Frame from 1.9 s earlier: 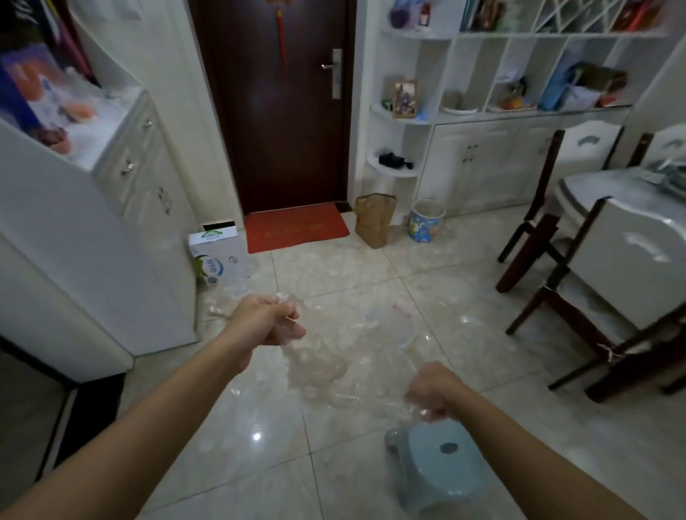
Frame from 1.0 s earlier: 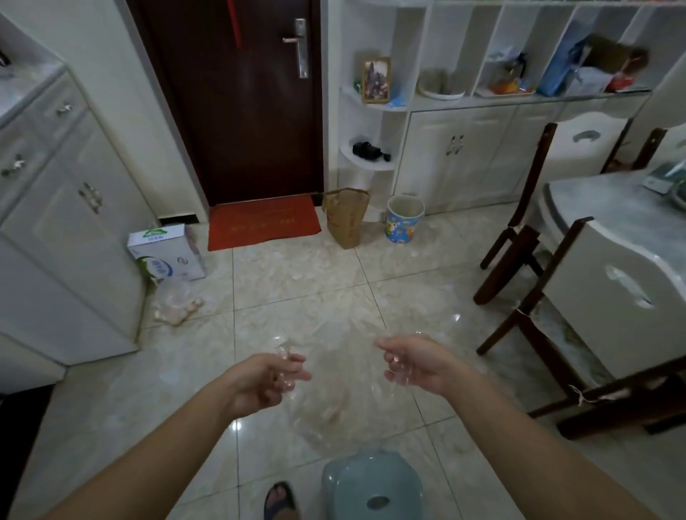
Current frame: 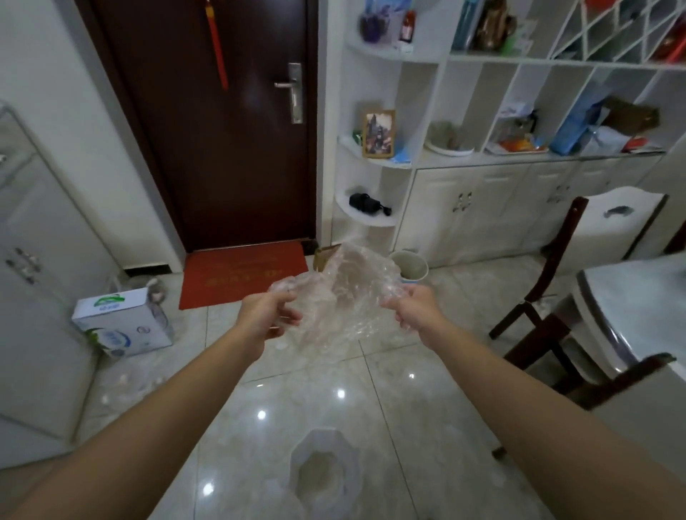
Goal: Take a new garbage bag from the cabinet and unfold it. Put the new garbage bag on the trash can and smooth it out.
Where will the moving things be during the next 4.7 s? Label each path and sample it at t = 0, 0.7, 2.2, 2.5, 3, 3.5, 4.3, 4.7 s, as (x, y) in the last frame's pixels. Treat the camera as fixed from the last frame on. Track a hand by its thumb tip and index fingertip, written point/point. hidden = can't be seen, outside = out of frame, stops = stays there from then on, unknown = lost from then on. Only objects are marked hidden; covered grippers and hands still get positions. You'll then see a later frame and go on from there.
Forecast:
clear plastic garbage bag: (341, 300) (370, 420) (343, 425) (343, 434) (331, 438) (321, 459) (324, 488) (333, 468)
left hand: (294, 295)/(296, 298) (304, 463)/(316, 471) (299, 423)/(297, 437) (298, 432)/(299, 450) (313, 440)/(309, 462) (301, 446)/(295, 469) (301, 470)/(299, 493) (304, 467)/(308, 479)
right hand: (384, 304)/(386, 295) (422, 406)/(424, 410) (389, 411)/(391, 418) (386, 424)/(388, 422) (336, 434)/(329, 427) (344, 458)/(339, 451) (341, 518)/(343, 500) (319, 480)/(312, 469)

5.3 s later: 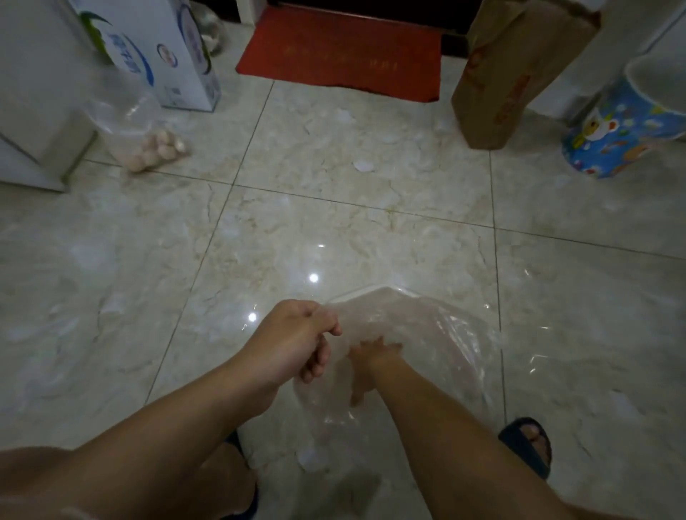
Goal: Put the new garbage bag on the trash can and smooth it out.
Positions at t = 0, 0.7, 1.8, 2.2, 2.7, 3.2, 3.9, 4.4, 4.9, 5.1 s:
clear plastic garbage bag: (397, 370) (377, 368) (379, 414) (382, 411) (389, 416) (375, 407) (382, 401) (384, 396) stops
left hand: (329, 316)/(340, 335) (315, 318)/(318, 298) (292, 450)/(309, 439) (297, 431)/(324, 404) (267, 414)/(286, 429) (247, 424)/(248, 426) (288, 367)/(297, 376) (337, 321)/(318, 326) (341, 304)/(316, 303) (343, 310)/(361, 277)
right hand: (351, 403)/(346, 345) (342, 379)/(345, 353) (421, 507)/(406, 503) (423, 514)/(404, 509) (435, 515)/(418, 505) outside/(415, 517) (447, 473)/(454, 504) (464, 426)/(466, 463) (491, 363)/(464, 384) (471, 358)/(463, 342)

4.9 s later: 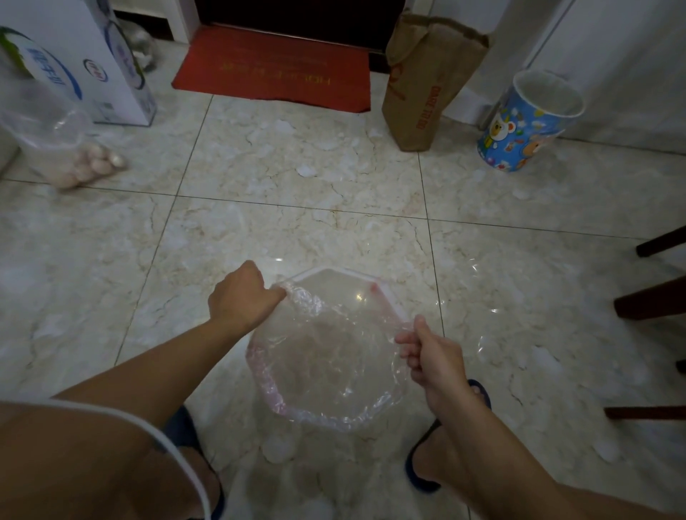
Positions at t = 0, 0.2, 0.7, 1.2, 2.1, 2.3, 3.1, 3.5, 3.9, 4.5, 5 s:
clear plastic garbage bag: (327, 357) (329, 358) (340, 356) (345, 356) (349, 355) (350, 356) (349, 359) (349, 359) (348, 361) (352, 363) (357, 358)
left hand: (285, 285)/(261, 286) (286, 289)/(301, 259) (290, 267)/(298, 275) (320, 289)/(311, 278) (291, 280)/(293, 285) (292, 280)/(291, 287) (283, 290)/(282, 311) (270, 322)/(257, 317) (278, 320)/(278, 335) (277, 265)/(275, 268) (318, 374)/(322, 343)
right hand: (416, 317)/(397, 338) (401, 316)/(393, 304) (380, 305)/(381, 270) (378, 268)/(374, 273) (364, 268)/(359, 271) (364, 270)/(361, 274) (362, 276)/(366, 280) (399, 288)/(398, 306) (415, 313)/(405, 324) (429, 343)/(422, 342) (322, 362)/(323, 352)

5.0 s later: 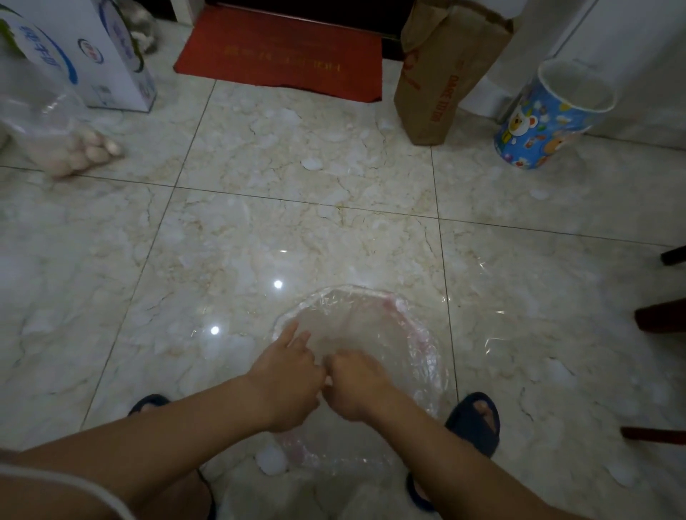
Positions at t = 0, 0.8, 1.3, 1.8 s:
left hand: (315, 393)/(322, 356) (312, 406)/(296, 368) (332, 435)/(314, 405) (331, 421)/(324, 398)
right hand: (321, 378)/(323, 365) (322, 394)/(322, 345) (351, 404)/(353, 391) (371, 408)/(377, 394)

